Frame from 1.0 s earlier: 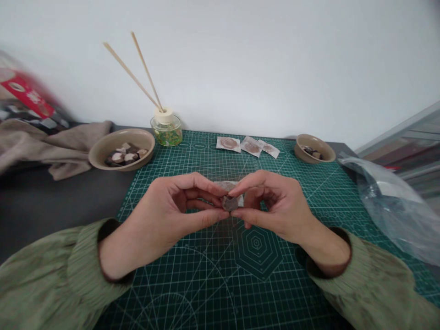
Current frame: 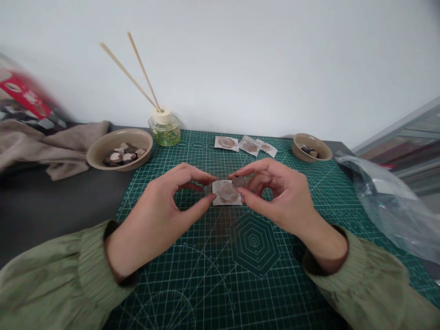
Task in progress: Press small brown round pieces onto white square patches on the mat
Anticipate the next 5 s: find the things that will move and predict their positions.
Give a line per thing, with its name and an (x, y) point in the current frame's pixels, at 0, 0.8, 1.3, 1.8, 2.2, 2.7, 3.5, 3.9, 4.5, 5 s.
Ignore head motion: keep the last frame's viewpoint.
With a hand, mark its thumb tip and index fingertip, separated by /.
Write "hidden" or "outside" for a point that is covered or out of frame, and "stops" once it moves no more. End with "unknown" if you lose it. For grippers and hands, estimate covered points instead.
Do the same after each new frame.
small brown round piece: (238, 182) (229, 188) (229, 189) (232, 194) (228, 188) (234, 189) (239, 192) (222, 192) (222, 193) (226, 188)
left hand: (216, 194)/(215, 184) (215, 209)/(224, 191) (217, 213)/(228, 195) (215, 211)/(226, 190) (213, 219)/(226, 187) (214, 219)/(228, 189) (216, 220)/(225, 190) (216, 220)/(227, 187) (215, 222)/(221, 189) (217, 220)/(222, 191)
right hand: (230, 192)/(234, 179) (227, 193)/(228, 188) (227, 192)/(227, 188) (226, 196)/(228, 193) stops

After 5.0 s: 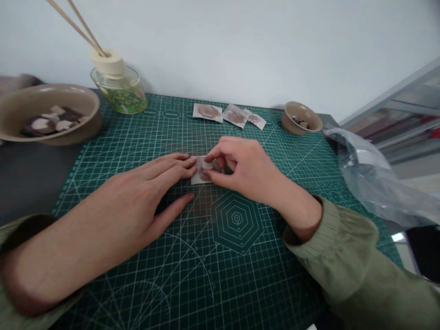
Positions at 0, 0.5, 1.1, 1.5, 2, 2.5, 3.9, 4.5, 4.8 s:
small brown round piece: (207, 166) (215, 155) (208, 167) (208, 168) (209, 168) (209, 168) (214, 167) stops
left hand: (195, 202)/(202, 169) (209, 179)/(207, 145) (203, 169)/(203, 166) (202, 169)/(202, 167) (203, 170)/(201, 166) (202, 171)/(202, 167) (199, 185)/(203, 170) (199, 184)/(204, 168) (199, 184)/(203, 166)
right hand: (208, 172)/(210, 169) (204, 180)/(220, 153) (203, 193)/(212, 163) (206, 193)/(215, 163) (205, 195)/(213, 162) (206, 194)/(214, 162) (212, 172)/(210, 167) stops

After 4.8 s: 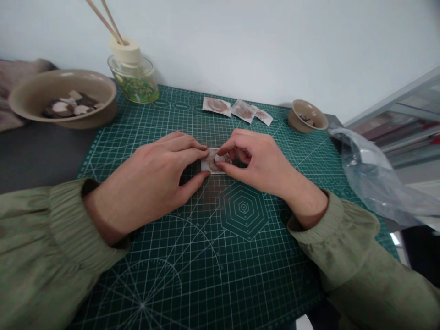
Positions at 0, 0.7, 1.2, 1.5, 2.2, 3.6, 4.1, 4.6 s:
small brown round piece: (219, 159) (215, 165) (212, 161) (214, 164) (225, 157) (226, 157) (239, 134) (246, 122)
left hand: (207, 171)/(210, 156) (207, 168)/(211, 157) (205, 169)/(212, 154) (204, 168)/(214, 153) (204, 170)/(211, 155) (201, 171)/(212, 159) (206, 164)/(208, 156) (212, 137)/(201, 130)
right hand: (217, 162)/(216, 159) (215, 167)/(216, 164) (213, 166)/(214, 162) (214, 167)/(217, 163) (215, 162)/(219, 160) (217, 161)/(220, 160) (233, 139)/(235, 136) (244, 126)/(244, 123)

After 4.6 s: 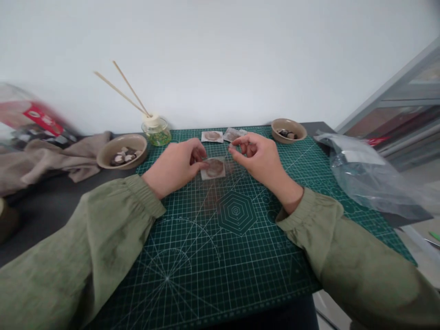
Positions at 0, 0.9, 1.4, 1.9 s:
small brown round piece: (232, 147) (229, 150) (222, 167) (220, 174)
left hand: (210, 160)/(202, 157) (206, 187)/(209, 182) (202, 191)/(214, 179) (204, 191)/(217, 179)
right hand: (230, 149)/(231, 147) (226, 154)/(228, 153) (221, 170)/(220, 167) (222, 176)/(219, 173)

